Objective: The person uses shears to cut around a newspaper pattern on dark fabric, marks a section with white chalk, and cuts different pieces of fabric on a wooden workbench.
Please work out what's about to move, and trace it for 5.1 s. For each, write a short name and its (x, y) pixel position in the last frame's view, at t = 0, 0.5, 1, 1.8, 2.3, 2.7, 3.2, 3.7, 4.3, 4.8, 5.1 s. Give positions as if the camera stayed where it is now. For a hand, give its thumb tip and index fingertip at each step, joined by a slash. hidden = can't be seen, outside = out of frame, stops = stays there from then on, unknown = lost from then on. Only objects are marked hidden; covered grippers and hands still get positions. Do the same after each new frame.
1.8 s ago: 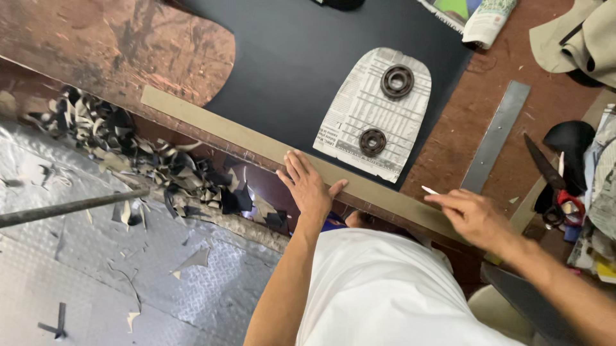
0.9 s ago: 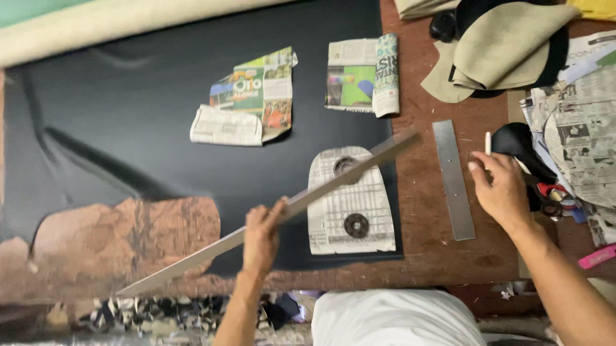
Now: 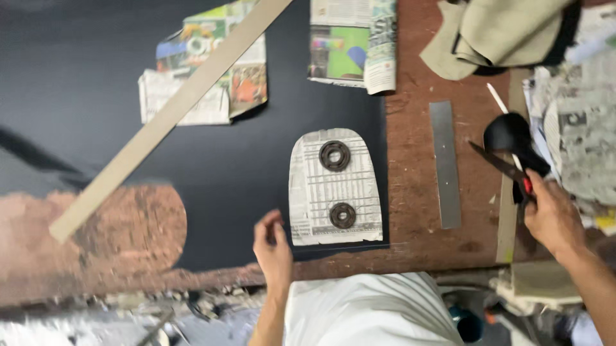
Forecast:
red-handled shears: (515, 175) (467, 237) (413, 270) (397, 263) (388, 266) (375, 270) (352, 273) (329, 280) (312, 286) (309, 290) (323, 286)
left hand: (277, 225)/(277, 214) (353, 262)/(359, 252) (357, 259)/(360, 255) (355, 258)/(358, 255) (356, 260)/(359, 256) (356, 258)/(360, 256) (358, 261)/(361, 259) (360, 267)/(360, 260) (362, 269)/(362, 263) (368, 266)/(371, 265) (365, 286)/(364, 279)
right hand: (532, 204)/(531, 171) (487, 264)/(476, 245) (447, 291)/(436, 271) (427, 279)/(422, 262) (413, 282)/(409, 262) (397, 283)/(395, 265) (375, 283)/(375, 264) (350, 287)/(352, 273) (335, 290)/(338, 275) (329, 299)/(331, 281) (342, 308)/(344, 283)

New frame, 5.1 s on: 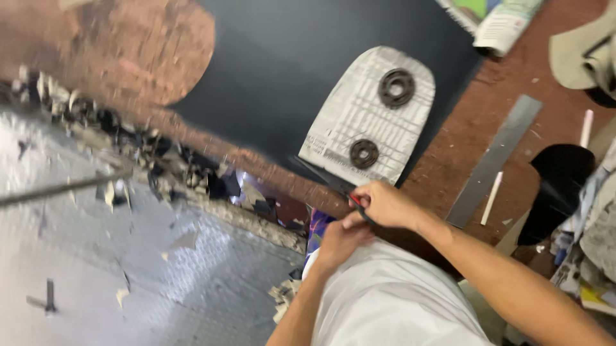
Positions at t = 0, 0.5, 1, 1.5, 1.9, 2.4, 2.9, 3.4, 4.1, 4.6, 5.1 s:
red-handled shears: (344, 192) (406, 268) (366, 259) (364, 256) (365, 252) (363, 251) (364, 251) (367, 246) (375, 236) (382, 229) (388, 220)
left hand: (364, 232)/(366, 226) (332, 172)/(336, 158) (394, 195)/(416, 161) (391, 199)/(415, 160) (390, 198)/(414, 160) unknown
right hand: (344, 228)/(357, 209) (395, 292)/(395, 282) (343, 277)/(351, 269) (340, 267)/(351, 263) (340, 263)/(352, 259) (338, 265)/(348, 261) (338, 265)/(348, 262) (339, 259)/(352, 257) (349, 249)/(359, 248) (355, 240)/(364, 242) (362, 232)/(371, 232)

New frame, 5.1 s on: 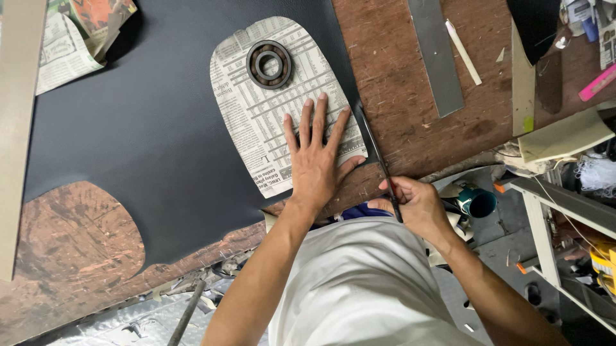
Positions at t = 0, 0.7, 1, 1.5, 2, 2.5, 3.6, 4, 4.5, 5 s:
red-handled shears: (384, 168) (379, 154) (379, 150) (375, 133) (373, 117) (379, 101) (381, 85) (384, 69) (379, 59) (380, 46)
left hand: (362, 160)/(347, 108) (362, 162)/(346, 108) (363, 162)/(345, 108) (364, 160)/(345, 107) (364, 158)/(346, 103) (372, 159)/(359, 100) (297, 49)/(268, 33) (348, 51)/(277, 3) (345, 55)/outside (343, 53)/outside
right hand: (372, 205)/(380, 193) (366, 190)/(376, 178) (368, 183)/(375, 169) (363, 169)/(370, 158) (364, 154)/(372, 143) (373, 142)/(378, 130) (382, 130)/(387, 117) (385, 113)/(387, 100) (384, 102)/(385, 89) (394, 90)/(390, 74)

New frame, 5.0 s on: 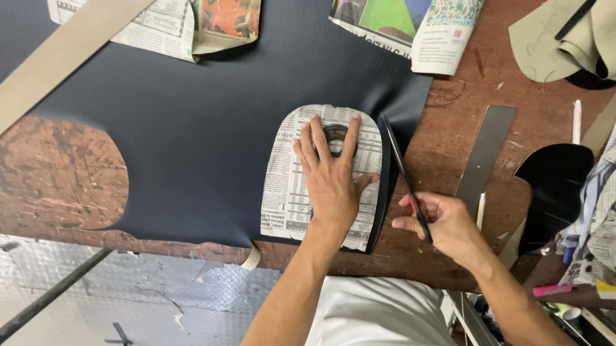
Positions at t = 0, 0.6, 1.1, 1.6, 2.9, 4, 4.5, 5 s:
red-handled shears: (407, 183) (426, 166) (438, 150) (454, 129) (419, 84) (311, 300) (243, 282) (239, 281)
large dark leather-like fabric sheet: (202, 115) (202, 115) (202, 115) (202, 115) (202, 115) (202, 115) (159, 105) (165, 110)
left hand: (376, 179)/(357, 116) (375, 176)/(356, 110) (376, 179)/(350, 108) (382, 179)/(334, 107) (386, 179)/(331, 108) (240, 259)/(234, 243) (218, 258)/(217, 244) (214, 259)/(213, 245)
right hand: (396, 226)/(401, 207) (421, 209)/(425, 191) (436, 192)/(445, 177) (464, 173)/(470, 150) (443, 128)/(446, 98) (305, 330)/(310, 317) (218, 310)/(232, 297) (208, 308)/(227, 294)

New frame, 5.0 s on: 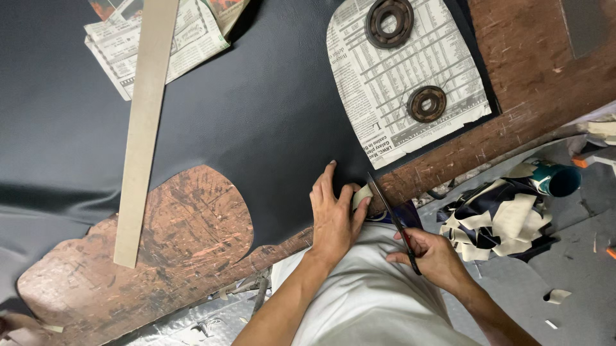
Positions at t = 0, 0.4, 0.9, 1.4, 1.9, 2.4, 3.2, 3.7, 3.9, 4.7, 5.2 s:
red-handled shears: (397, 224) (392, 223) (388, 217) (384, 205) (374, 193) (364, 177) (342, 154) (330, 136) (323, 134) (281, 107) (266, 82)
large dark leather-like fabric sheet: (250, 115) (249, 116) (244, 112) (242, 113) (237, 110) (234, 113) (210, 100) (202, 94) (195, 97) (181, 89) (186, 89)
left hand: (368, 200)/(357, 190) (365, 200)/(354, 189) (361, 201)/(352, 190) (359, 203)/(352, 191) (355, 206)/(350, 194) (349, 214)/(346, 200) (316, 222)/(313, 212) (275, 217)/(271, 207) (255, 213)/(251, 205) (188, 180)/(185, 178) (180, 174)/(179, 175)
right hand: (389, 260)/(394, 243) (385, 260)/(394, 247) (379, 251)/(388, 238) (374, 240)/(381, 226) (363, 227)/(367, 212) (350, 212)/(361, 203) (329, 187)/(338, 179) (308, 164)/(320, 159) (300, 164)/(312, 160) (255, 131)/(263, 129) (234, 101)/(242, 105)

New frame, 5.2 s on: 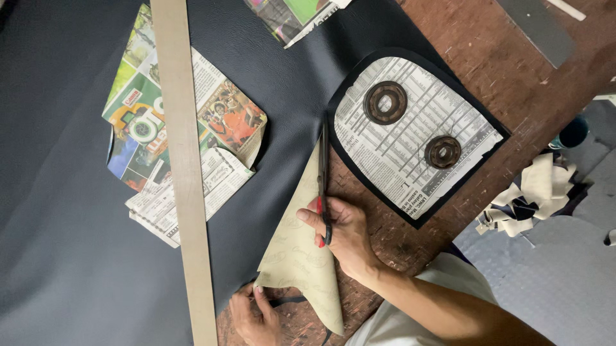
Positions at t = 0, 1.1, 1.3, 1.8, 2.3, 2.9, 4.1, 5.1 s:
red-handled shears: (322, 190) (311, 170) (323, 184) (560, 87) outside outside outside outside
large metal ball bearing: (385, 103) (385, 103) (385, 103) (385, 103) (385, 103) (385, 103) (407, 35) outside
small metal ball bearing: (443, 152) (443, 152) (443, 152) (443, 152) (443, 152) (443, 152) (475, 86) outside
large dark leather-like fabric sheet: (241, 211) (230, 220) (211, 225) (274, 206) (301, 166) stops
left hand: (257, 287)/(256, 288) (252, 290)/(250, 289) (239, 307)/(239, 304) (475, 246)/(466, 242) outside outside (522, 60)/(487, 71) (458, 123)/(427, 149)
right hand: (302, 220)/(307, 218) (280, 195)/(282, 199) (296, 214)/(299, 210) (530, 135)/(525, 114) outside outside (468, 31)/(434, 35) outside

